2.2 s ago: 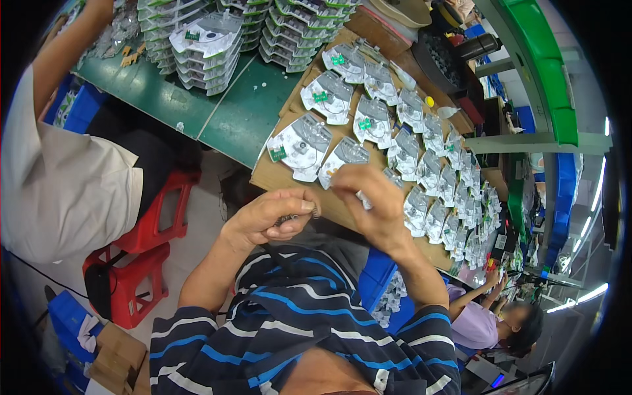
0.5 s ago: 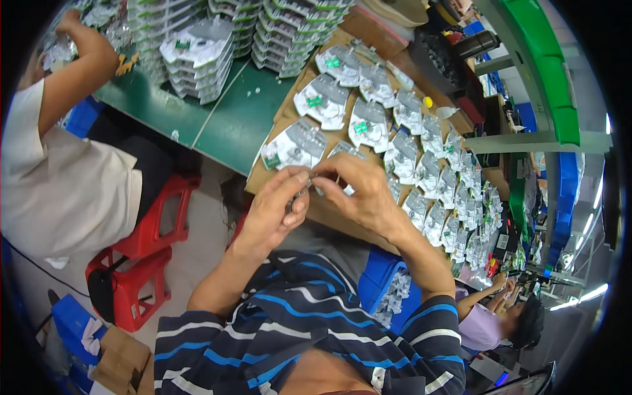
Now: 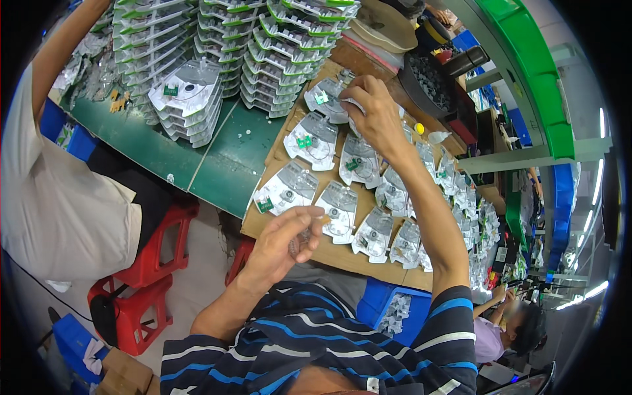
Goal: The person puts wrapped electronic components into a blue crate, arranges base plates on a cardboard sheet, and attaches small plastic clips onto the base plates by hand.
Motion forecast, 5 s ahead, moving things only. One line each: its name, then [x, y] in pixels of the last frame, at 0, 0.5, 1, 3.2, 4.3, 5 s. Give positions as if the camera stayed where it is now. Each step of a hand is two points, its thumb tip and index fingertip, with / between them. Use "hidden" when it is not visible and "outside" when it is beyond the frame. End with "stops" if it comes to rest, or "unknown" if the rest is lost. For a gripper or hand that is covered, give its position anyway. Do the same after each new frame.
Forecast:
white base plate with orange board: [457, 265] [457, 265] [457, 265] [457, 265] [409, 350] [360, 353]
white base plate with dark green board: [286, 190] [286, 190] [286, 190] [286, 190] [249, 148] [228, 133]
left hand: [303, 212]/[320, 212] [313, 230]/[322, 225] [320, 239]/[332, 237] [421, 198]/[417, 187] [232, 161]/[223, 149] [213, 155]/[210, 158]
right hand: [350, 103]/[348, 95] [332, 106]/[330, 99] [331, 107]/[327, 100] [443, 292]/[446, 289] [405, 361]/[406, 358] [354, 350]/[352, 351]

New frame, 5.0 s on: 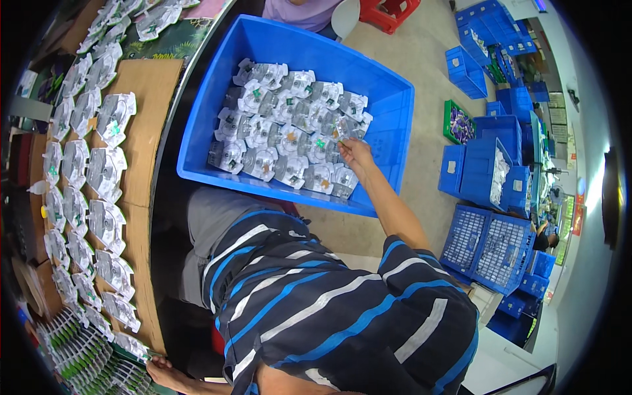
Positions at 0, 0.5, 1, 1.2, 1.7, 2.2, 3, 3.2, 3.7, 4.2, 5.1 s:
white base plate with dark green board: [131, 346] [104, 320] [250, 151] [259, 155] [277, 131] [251, 128] [251, 128] [251, 128] [251, 128] hidden hidden
white base plate with green board: [116, 118] [116, 118] [116, 118] [116, 118] [116, 118] [116, 118] [250, 104] [308, 136] [290, 135] [284, 134] [284, 134]
white base plate with orange board: [120, 311] [120, 311] [120, 311] [120, 311] [120, 311] [120, 311] [120, 311] [120, 311] [129, 322] [250, 162] hidden
left hand: [144, 359]/[148, 356] [117, 342]/[118, 334] [235, 182]/[237, 184] [254, 184]/[254, 183] [234, 233]/[234, 224] [210, 255]/[213, 245] [133, 333]/[139, 326] [133, 329]/[140, 324] [143, 341]/[143, 335] [257, 192]/[256, 187] [194, 268]/[196, 255]
right hand: [343, 139]/[348, 137] [336, 134]/[346, 134] [283, 167]/[280, 150] [289, 158]/[287, 147] [295, 119]/[293, 117] [244, 99]/[240, 92] [280, 83]/[274, 79] [326, 121]/[322, 120] [309, 131]/[302, 117] [288, 160]/[285, 148] [321, 127]/[321, 122]

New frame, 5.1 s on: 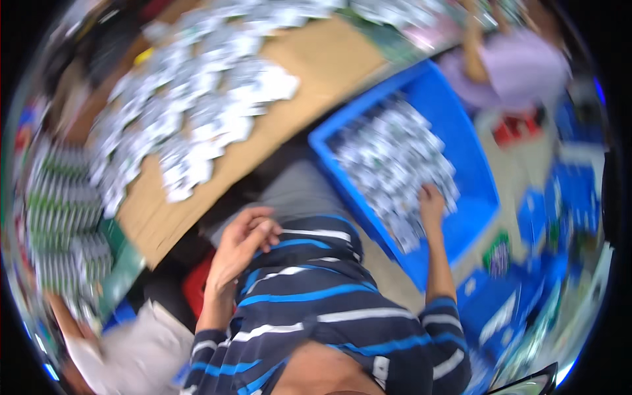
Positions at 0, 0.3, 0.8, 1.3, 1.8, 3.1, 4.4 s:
white base plate with dark green board: [262, 84] [262, 84] [337, 127] [416, 225] [413, 221] hidden hidden
white base plate with dark green board: [185, 166] [185, 166] [185, 166] [189, 179] [198, 186] [390, 160] hidden
left hand: [269, 224]/[273, 213] [183, 221]/[187, 214] [165, 188]/[173, 186] [165, 200]/[172, 199] [171, 209]/[177, 204] [386, 206]/[382, 199] [130, 221]/[132, 217]
right hand: [421, 189]/[423, 184] [314, 118]/[325, 95] [370, 126]/[366, 114] [435, 227]/[434, 225] [430, 225]/[429, 223] [401, 180]/[397, 171] [262, 125]/[271, 122]

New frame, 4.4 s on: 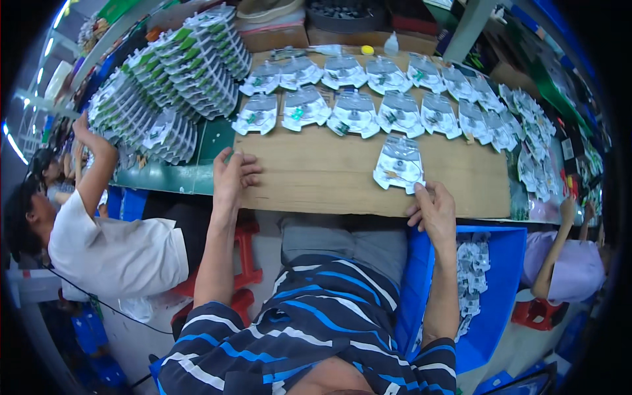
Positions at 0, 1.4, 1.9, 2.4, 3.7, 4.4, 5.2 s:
white base plate with orange board: [399, 164] [435, 307] stops
white base plate with green board: [304, 109] [400, 249] [428, 301] hidden hidden hidden hidden
white base plate with green board: [257, 116] [257, 116] [257, 116] hidden [408, 275] [414, 329] [412, 329]
left hand: [243, 148]/[240, 145] [418, 222]/[413, 223] [449, 283]/[449, 275] [404, 241]/[406, 237] [433, 261]/[430, 256] [437, 298]/[440, 290] [431, 295]/[434, 288]
right hand: [419, 185]/[418, 186] [463, 264]/[464, 255] [440, 303]/[447, 292] [417, 304]/[424, 292] [435, 281]/[445, 276] [417, 322]/[421, 318] [414, 324]/[417, 320]

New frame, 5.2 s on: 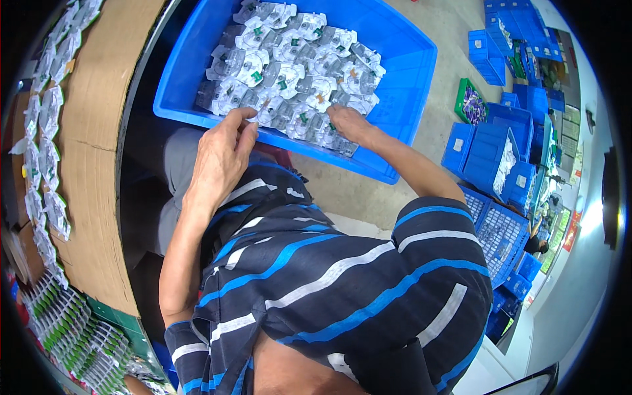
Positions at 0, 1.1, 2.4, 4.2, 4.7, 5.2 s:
white base plate with green board: [334, 132] [332, 132] [298, 115] hidden hidden hidden
white base plate with dark green board: [57, 214] [57, 214] [57, 214] [57, 214] [64, 218] [66, 237]
white base plate with dark green board: [48, 163] [48, 163] [48, 163] [48, 163] [48, 166] [107, 110]
left hand: [253, 126]/[252, 114] [239, 138]/[238, 126] [207, 161]/[208, 151] [74, 252]/[75, 242] [75, 238]/[75, 230] [81, 263]/[79, 250]
right hand: [338, 121]/[334, 115] [331, 110]/[331, 102] [299, 105]/[306, 105] [79, 130]/[79, 114] [68, 153]/[64, 134] [149, 86]/[143, 73]

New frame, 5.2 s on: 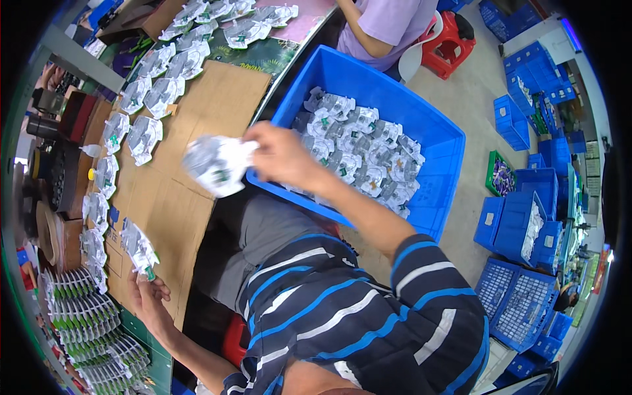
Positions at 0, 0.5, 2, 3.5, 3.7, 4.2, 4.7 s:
white base plate with dark green board: [139, 249] [211, 184] [323, 149] hidden hidden hidden [316, 154]
white base plate with dark green board: [219, 164] [331, 116] [346, 114] hidden hidden hidden hidden
white base plate with dark green board: [144, 138] [144, 138] [144, 138] [170, 170] [173, 200] [214, 180] [363, 140]
left hand: [142, 276]/[140, 265] [196, 210]/[194, 197] [314, 158]/[310, 148] [160, 194]/[165, 193] [166, 227]/[172, 225] [110, 273]/[116, 273] [104, 284]/[110, 284]
right hand: [254, 156]/[247, 143] [332, 128]/[333, 121] [340, 126]/[337, 130] [203, 153]/[203, 137] [185, 191]/[179, 166] [233, 179]/[229, 172] [364, 148]/[363, 148]

